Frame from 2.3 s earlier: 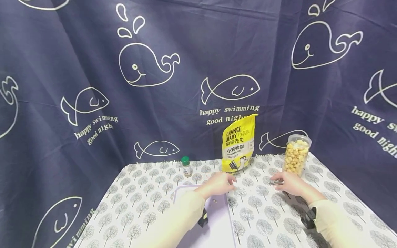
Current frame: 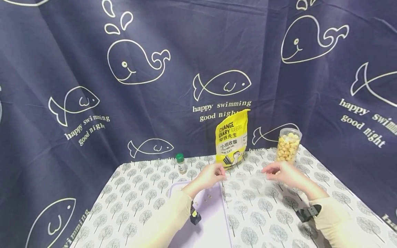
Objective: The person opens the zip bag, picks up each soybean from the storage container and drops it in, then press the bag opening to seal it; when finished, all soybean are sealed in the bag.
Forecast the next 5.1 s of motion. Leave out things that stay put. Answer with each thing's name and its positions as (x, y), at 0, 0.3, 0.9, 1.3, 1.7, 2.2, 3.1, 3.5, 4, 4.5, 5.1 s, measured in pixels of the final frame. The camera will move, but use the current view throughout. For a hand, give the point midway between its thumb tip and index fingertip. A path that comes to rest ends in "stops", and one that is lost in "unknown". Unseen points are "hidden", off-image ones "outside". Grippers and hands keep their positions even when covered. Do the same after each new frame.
clear plastic zip bag: (249, 192) (249, 195) (249, 196) (250, 196) (251, 197) (252, 198) (261, 201) (257, 199) (255, 198) (251, 195) (248, 195)
left hand: (229, 178) (230, 179) (243, 179) (246, 181) (247, 183) (248, 187) (248, 201) (245, 192) (246, 191) (235, 178) (199, 188)
right hand: (268, 176) (255, 178) (252, 180) (251, 180) (252, 180) (254, 183) unknown

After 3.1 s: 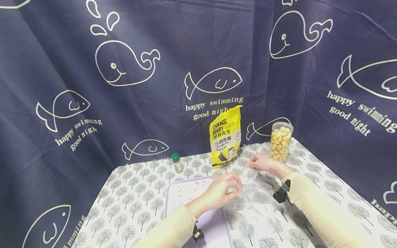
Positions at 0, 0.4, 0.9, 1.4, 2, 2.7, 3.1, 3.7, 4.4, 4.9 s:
clear plastic zip bag: (256, 195) (252, 193) (251, 192) (246, 190) (245, 190) stops
soybean: hidden hidden hidden hidden hidden (197, 188) (216, 171) (237, 171) hidden hidden
left hand: (244, 196) (241, 187) (241, 186) (230, 174) (196, 186) (202, 188) (221, 172) (241, 172) (213, 166) (202, 180)

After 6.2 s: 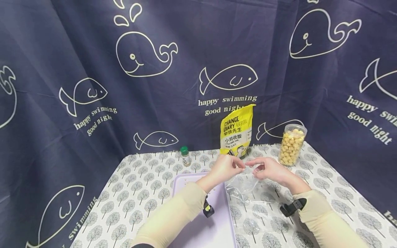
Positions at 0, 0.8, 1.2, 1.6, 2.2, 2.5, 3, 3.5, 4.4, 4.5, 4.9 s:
soybean: (211, 179) (211, 179) (211, 179) (212, 179) (236, 166) (243, 170) hidden hidden hidden hidden hidden
soybean: (211, 175) (211, 175) (211, 175) (211, 175) (211, 175) (211, 175) (211, 175) (211, 175) (235, 165) (241, 167) hidden
left hand: (248, 170) (217, 173) (215, 181) (217, 177) (240, 168) (247, 172) (240, 163) (216, 173) (239, 167) (244, 168) (240, 167)

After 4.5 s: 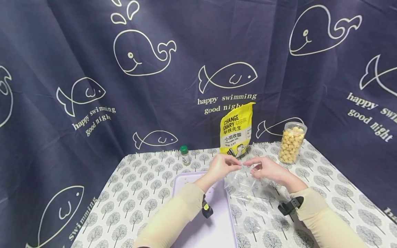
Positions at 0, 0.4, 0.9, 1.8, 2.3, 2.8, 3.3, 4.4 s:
soybean: hidden hidden (205, 173) (221, 168) (240, 171) hidden hidden hidden
left hand: (244, 167) (240, 166) (210, 174) (225, 170) (244, 172) (222, 161) (188, 176) (222, 165)

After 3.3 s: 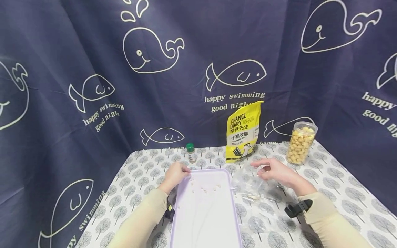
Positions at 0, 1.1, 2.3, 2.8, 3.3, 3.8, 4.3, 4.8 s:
soybean: (220, 186) (220, 186) (220, 186) (219, 185) (231, 167) (247, 170) hidden hidden
left hand: (194, 174) (228, 164) (221, 184) (223, 187) (235, 170) (250, 170) (226, 179) (225, 189)

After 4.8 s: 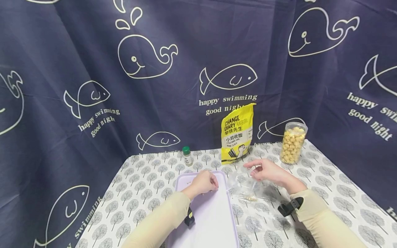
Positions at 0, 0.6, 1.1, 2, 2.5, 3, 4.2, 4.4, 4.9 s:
soybean: (216, 189) (237, 166) hidden hidden hidden hidden hidden hidden hidden
soybean: hidden hidden hidden (212, 191) (221, 176) (240, 168) hidden hidden hidden
left hand: (221, 189) (240, 167) (242, 168) (217, 192) (224, 178) (243, 169) (197, 177) (194, 180) (195, 181)

